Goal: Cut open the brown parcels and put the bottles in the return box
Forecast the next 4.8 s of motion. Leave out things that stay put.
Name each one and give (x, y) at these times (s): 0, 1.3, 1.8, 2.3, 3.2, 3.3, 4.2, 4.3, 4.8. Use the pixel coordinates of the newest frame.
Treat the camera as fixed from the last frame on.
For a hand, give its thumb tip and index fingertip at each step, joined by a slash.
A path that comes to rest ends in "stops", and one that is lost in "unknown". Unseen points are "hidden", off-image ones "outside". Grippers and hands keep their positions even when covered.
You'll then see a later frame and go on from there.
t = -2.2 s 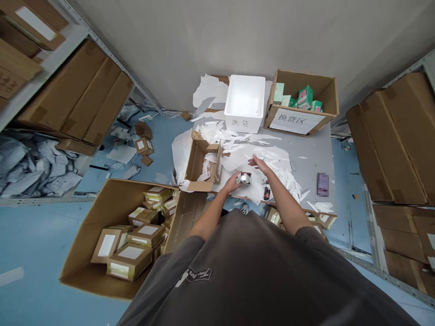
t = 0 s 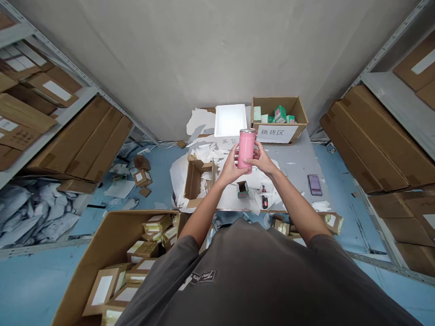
pink bottle with silver lid: (246, 149) (251, 152) (250, 156) (248, 157) (246, 180) (244, 182) (247, 190) (246, 189) (242, 190)
left hand: (251, 169)/(238, 142) (256, 173)/(240, 141) (256, 175)/(243, 146) (255, 176)/(239, 147) (246, 195)/(243, 181) unknown
right hand: (246, 162)/(249, 139) (247, 163)/(252, 142) (247, 166)/(254, 146) (248, 169)/(253, 147) (242, 187)/(245, 175) (243, 189)/(243, 177) (245, 196)/(245, 184) stops

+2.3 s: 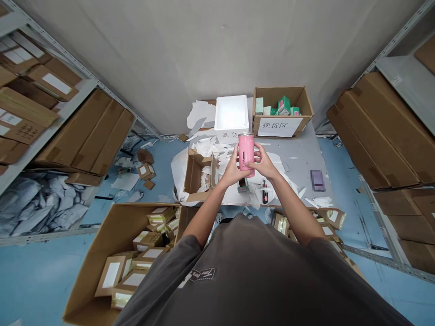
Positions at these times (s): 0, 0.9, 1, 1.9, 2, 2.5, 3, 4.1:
pink bottle with silver lid: (246, 152) (245, 175) (243, 177) (246, 185) (246, 184) (242, 184) hidden hidden
small green product box: (243, 185) (242, 183) (243, 184) (246, 187) (246, 186) (242, 187) (244, 169) (276, 106)
left hand: (253, 171)/(237, 142) (245, 190)/(243, 176) unknown
right hand: (246, 164)/(252, 141) (242, 182)/(244, 169) (242, 184)/(243, 172) (244, 191)/(245, 179) (244, 190)/(245, 178) (245, 190)/(245, 179) (241, 172)/(245, 164) (279, 91)/(283, 88)

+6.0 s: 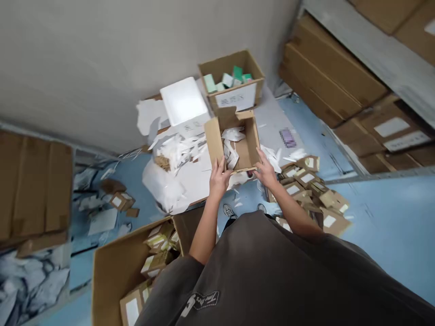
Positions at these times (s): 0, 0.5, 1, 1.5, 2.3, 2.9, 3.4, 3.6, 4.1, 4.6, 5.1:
open cardboard box with paper filling: (235, 142) (365, 177) hidden hidden hidden hidden hidden hidden hidden hidden hidden
small taped brown parcel: (164, 310) (164, 310) (164, 310) (164, 310) (171, 308) (183, 300) (147, 292) (149, 248) (213, 171) (215, 171) (201, 169)
left hand: (230, 174)/(232, 172) (335, 187)/(346, 184) (285, 175)/(287, 161) (198, 245)/(183, 237) (170, 306)/(152, 314) (176, 301)/(168, 309) (135, 309)/(117, 313) (138, 259)/(120, 257) (213, 181)/(209, 171) (222, 183)/(211, 173) (200, 172)/(192, 165)
right hand: (252, 170)/(253, 172) (353, 202)/(359, 200) (322, 171)/(324, 160) (211, 209)/(200, 201) (170, 308)/(153, 312) (196, 306)/(177, 294) (169, 292)/(139, 285) (171, 253)/(146, 238) (216, 183)/(217, 165) (227, 179)/(220, 169) (205, 164)/(205, 157)

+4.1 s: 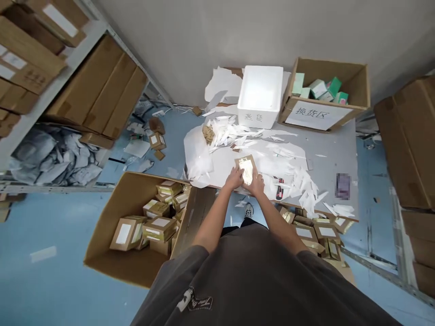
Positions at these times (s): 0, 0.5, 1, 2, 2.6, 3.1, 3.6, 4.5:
small taped brown parcel: (246, 170) (250, 170) (234, 161) (233, 166) (233, 164) (234, 162) (238, 161) (246, 165)
red and black utility knife: (280, 190) (280, 190) (280, 190) (280, 190) (280, 190) (280, 190) (278, 180) (280, 183)
left hand: (242, 181)/(244, 169) (249, 187)/(244, 171) (236, 166)/(233, 154) (230, 181)/(234, 164) (233, 170)/(234, 157) (233, 166)/(231, 152) (232, 177)/(236, 153) (237, 182)/(236, 156)
right hand: (243, 183)/(254, 168) (255, 187)/(254, 173) (246, 161)/(249, 154) (242, 182)/(245, 167) (246, 166)/(250, 157) (246, 165)/(252, 154) (276, 181)/(279, 177) (279, 185)/(282, 185)

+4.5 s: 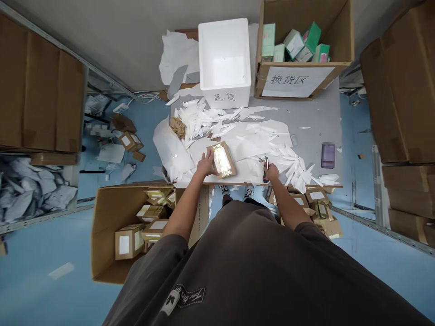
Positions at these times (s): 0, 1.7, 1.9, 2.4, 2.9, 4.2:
red and black utility knife: (266, 166) hidden (250, 167) (246, 155) (243, 163) (245, 162)
left hand: (220, 176)/(214, 148) (225, 175)/(214, 150) (229, 173)/(218, 153) (229, 171)/(232, 162) (233, 173)/(231, 162) (233, 162)/(230, 150)

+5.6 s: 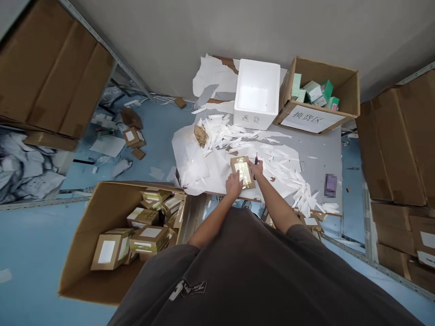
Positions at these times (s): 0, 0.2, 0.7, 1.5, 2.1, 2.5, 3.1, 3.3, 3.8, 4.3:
red and black utility knife: (256, 162) (258, 159) (262, 172) (263, 184) (263, 189) (269, 190) (269, 189) (268, 188) (262, 184) (257, 182)
left hand: (240, 179)/(237, 169) (239, 185)/(247, 178) (244, 185)/(247, 178) (245, 186)/(246, 177) (246, 187)/(247, 176) (252, 187)/(249, 180) (250, 177)/(249, 172) (249, 180)/(248, 173) (246, 181)/(248, 167) (245, 175)/(248, 167)
right hand: (247, 160)/(253, 158) (249, 163)/(258, 161) (252, 175)/(260, 173) (258, 181)/(262, 186) (256, 185)/(262, 190) (265, 188)/(269, 193) (267, 180)/(267, 187) (266, 181)/(265, 187) (263, 182)/(261, 186) (257, 184)/(257, 182)

